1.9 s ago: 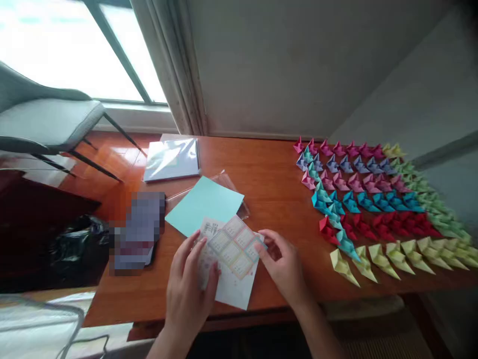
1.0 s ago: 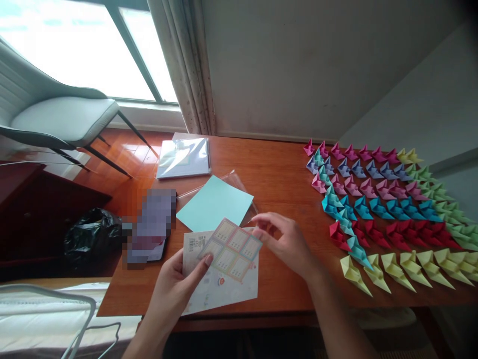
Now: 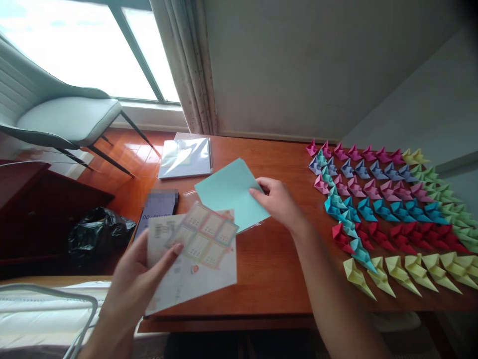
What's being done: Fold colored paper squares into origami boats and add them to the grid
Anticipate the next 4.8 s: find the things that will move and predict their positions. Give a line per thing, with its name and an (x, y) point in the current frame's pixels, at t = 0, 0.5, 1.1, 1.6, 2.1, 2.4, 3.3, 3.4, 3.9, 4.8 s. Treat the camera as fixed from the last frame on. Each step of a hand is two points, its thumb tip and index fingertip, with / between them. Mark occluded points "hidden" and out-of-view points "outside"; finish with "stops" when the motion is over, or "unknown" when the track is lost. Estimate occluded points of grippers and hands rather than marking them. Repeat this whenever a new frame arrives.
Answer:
white printed sheet with colorful table card: (193, 254) (149, 223) (157, 222) (153, 226) stops
light blue paper square: (232, 193) (260, 202) (259, 206) (258, 207) (260, 202) (273, 200) (235, 198) (239, 197) (264, 200) (291, 258)
stack of light blue paper: (232, 195) (259, 203) (258, 207) (258, 208) (254, 220) (263, 213) (228, 204) (228, 204) (223, 205) (220, 206)
clear plastic sleeve: (218, 204) (218, 204) (218, 204) (218, 204) (218, 204) (220, 210) (209, 200) (209, 200) (207, 199) (214, 200)
left hand: (184, 243)/(174, 230) (151, 207)/(143, 202) (151, 206)/(143, 194) (147, 207)/(139, 197) (193, 224)/(189, 210) (233, 247)/(237, 230) (231, 241)/(231, 218) (231, 241)/(231, 218) (228, 243)/(224, 220) (172, 245)/(128, 222)
right hand: (251, 190)/(247, 193) (277, 199)/(274, 201) (274, 201)/(273, 204) (274, 202)/(273, 206) (276, 200)/(277, 207) (288, 199)/(298, 212) (251, 190)/(253, 200) (257, 190)/(257, 201) (285, 194)/(294, 210) (312, 251)/(313, 263)

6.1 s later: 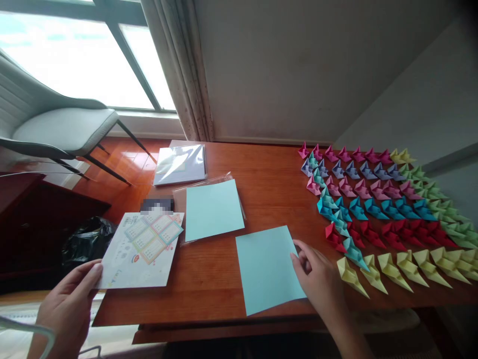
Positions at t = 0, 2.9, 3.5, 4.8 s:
white printed sheet with colorful table card: (142, 248) hidden (146, 229) (149, 229)

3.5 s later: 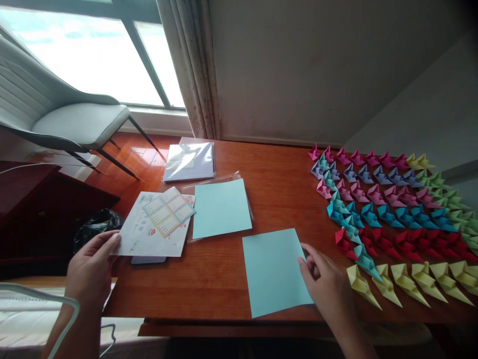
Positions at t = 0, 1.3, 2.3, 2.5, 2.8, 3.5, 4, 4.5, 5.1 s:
light blue paper square: (276, 270) (274, 272) (274, 264) (287, 253) (289, 251) (294, 237) (290, 263) stops
light blue origami boat: (366, 262) (366, 262) (366, 262) (366, 262) (366, 262) (366, 262) (366, 262) (356, 245) (352, 244)
left hand: (129, 238)/(122, 234) (145, 255)/(129, 236) (262, 288)/(271, 286) (272, 296)/(290, 279) (296, 310)/(308, 288) (281, 295)/(293, 275) (272, 286)/(281, 287) (271, 285)/(277, 286) (270, 286)/(277, 285)
right hand: (301, 258)/(300, 247) (301, 261)/(299, 249) (302, 296)/(293, 285) (303, 274)/(295, 267) (314, 264)/(305, 262) (305, 271)/(294, 265) (358, 250)/(351, 250) (352, 238)/(351, 245) (349, 237)/(349, 245)

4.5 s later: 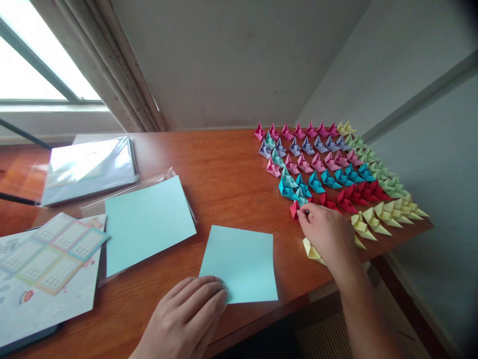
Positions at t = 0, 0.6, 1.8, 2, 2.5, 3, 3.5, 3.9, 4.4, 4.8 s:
light blue origami boat: (308, 218) (304, 219) (315, 230) stops
light blue origami boat: (302, 197) (302, 197) (292, 193) (296, 193) (300, 199) stops
right hand: (303, 213)/(303, 220) (300, 213)/(301, 221) (287, 190)/(290, 196) (290, 191)/(293, 195) (304, 213)/(300, 216) (304, 217)/(305, 225) (302, 217)/(308, 227) (320, 207)/(317, 208) (303, 200)/(299, 204) (306, 201)/(301, 204)

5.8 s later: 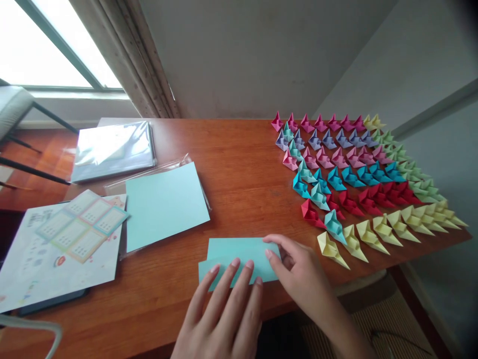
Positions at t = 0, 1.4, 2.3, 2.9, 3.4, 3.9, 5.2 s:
light blue paper square: (240, 259) (246, 266) (249, 273) (249, 272) (248, 272) (244, 276) (237, 260)
left hand: (250, 315)/(260, 288) (219, 266)/(209, 225) (209, 266)/(207, 268) (210, 267)/(208, 267) (209, 266)/(208, 267) (204, 268)/(201, 269) (202, 251)/(201, 255)
right hand: (270, 251)/(263, 243) (284, 261)/(279, 262) (282, 251)/(285, 246) (283, 251)/(286, 245) (281, 250)/(285, 246) (277, 249)/(280, 250) (268, 235)/(267, 241)

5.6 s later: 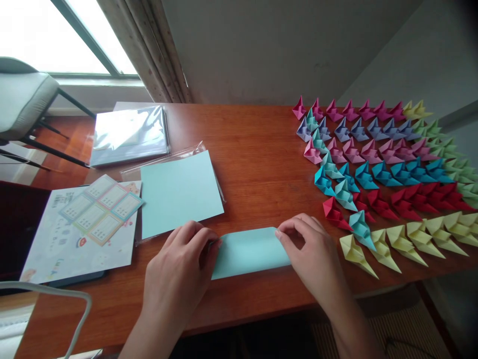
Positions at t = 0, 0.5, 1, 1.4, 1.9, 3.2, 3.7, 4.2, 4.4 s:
left hand: (213, 240)/(212, 244) (218, 244)/(227, 243) (232, 252)/(246, 247) (241, 284)/(247, 262) (255, 333)/(252, 262) (248, 320)/(256, 265) (239, 308)/(250, 270) (215, 342)/(208, 290) (221, 332)/(213, 287)
right hand: (280, 231)/(280, 238) (273, 234)/(272, 235) (261, 235)/(252, 244) (267, 277)/(249, 254) (270, 296)/(252, 260) (278, 300)/(260, 267) (278, 299)/(259, 267) (280, 296)/(259, 267) (281, 286)/(261, 265)

